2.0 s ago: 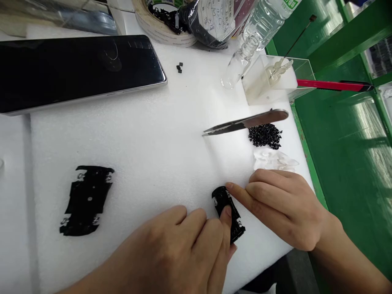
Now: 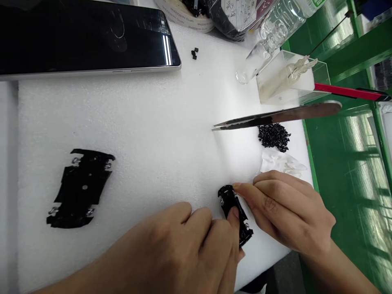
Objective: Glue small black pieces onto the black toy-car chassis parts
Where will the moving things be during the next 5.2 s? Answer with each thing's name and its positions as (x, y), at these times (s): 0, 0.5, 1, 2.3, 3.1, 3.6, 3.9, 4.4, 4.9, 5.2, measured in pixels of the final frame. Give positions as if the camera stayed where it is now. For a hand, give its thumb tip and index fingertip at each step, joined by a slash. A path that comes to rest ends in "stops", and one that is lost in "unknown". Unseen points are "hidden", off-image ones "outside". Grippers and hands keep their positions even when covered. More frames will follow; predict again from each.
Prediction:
left hand: (248, 262)/(242, 228) (236, 251)/(238, 226) (233, 245)/(242, 218) (231, 240)/(233, 225) (231, 244)/(227, 235) (230, 238)/(235, 218) (247, 262)/(241, 235) (240, 255)/(234, 233) (230, 245)/(231, 231) (232, 243)/(234, 227)
right hand: (247, 196)/(238, 190) (243, 190)/(236, 188) (246, 192)/(237, 184) (247, 200)/(239, 199) (255, 201)/(241, 210) (253, 193)/(241, 190) (249, 196)/(242, 190) (245, 194)/(240, 196) (245, 195)/(240, 193) (243, 193)/(244, 203)

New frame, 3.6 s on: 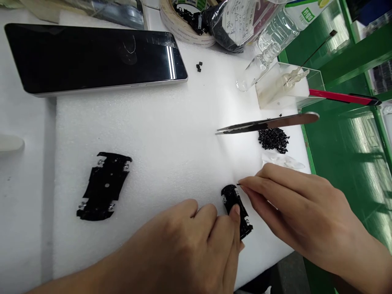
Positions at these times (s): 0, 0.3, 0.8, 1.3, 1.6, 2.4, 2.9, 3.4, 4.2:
left hand: (233, 234)/(238, 216) (250, 256)/(244, 231) (244, 250)/(238, 230) (234, 241)/(235, 228) (236, 240)/(237, 225) (254, 258)/(246, 224) (230, 237)/(239, 215) (232, 238)/(242, 216) (234, 238)/(242, 216)
right hand: (254, 191)/(243, 189) (251, 195)/(244, 189) (247, 193)/(242, 194) (247, 194)/(242, 192) (245, 192)/(247, 201) (246, 198)/(241, 189) (246, 194)/(240, 192) (248, 196)/(240, 187) (243, 192)/(251, 206)

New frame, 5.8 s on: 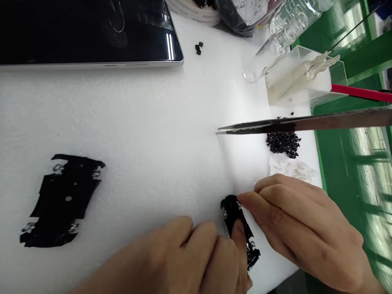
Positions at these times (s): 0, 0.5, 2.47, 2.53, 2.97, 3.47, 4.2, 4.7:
black toy-car chassis: (63, 201) (63, 201) (68, 204) (93, 184) (138, 263) (155, 250) (227, 227) (234, 239)
white glue bottle with thin nozzle: hidden hidden hidden hidden hidden (149, 178) (336, 204) (348, 185)

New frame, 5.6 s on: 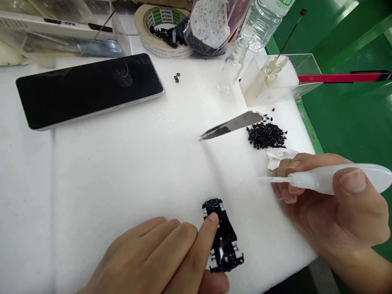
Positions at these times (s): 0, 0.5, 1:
black toy-car chassis: (222, 231) (220, 228) (220, 247)
white glue bottle with thin nozzle: (337, 180) (334, 189) hidden
right hand: (339, 172)/(294, 173) (302, 200)/(330, 167) unknown

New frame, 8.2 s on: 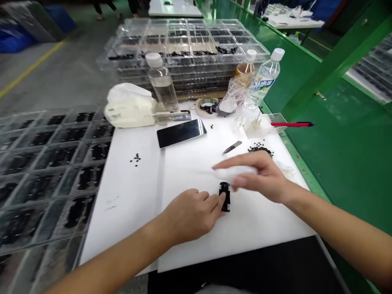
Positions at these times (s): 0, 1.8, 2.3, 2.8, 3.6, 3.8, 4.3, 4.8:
black toy-car chassis: (225, 197) hidden (235, 199) (241, 209) (234, 196) (233, 195) (233, 193) (236, 192)
white glue bottle with thin nozzle: (236, 173) (265, 166) (270, 166) (179, 165) (133, 179) (133, 179) hidden hidden
right hand: (228, 183)/(216, 171) (253, 168)/(254, 176) (264, 163)/(257, 175) (168, 175)/(168, 165) (228, 144)/(232, 132) (231, 159)/(231, 150) (283, 201)/(282, 204) (370, 242)/(356, 229)

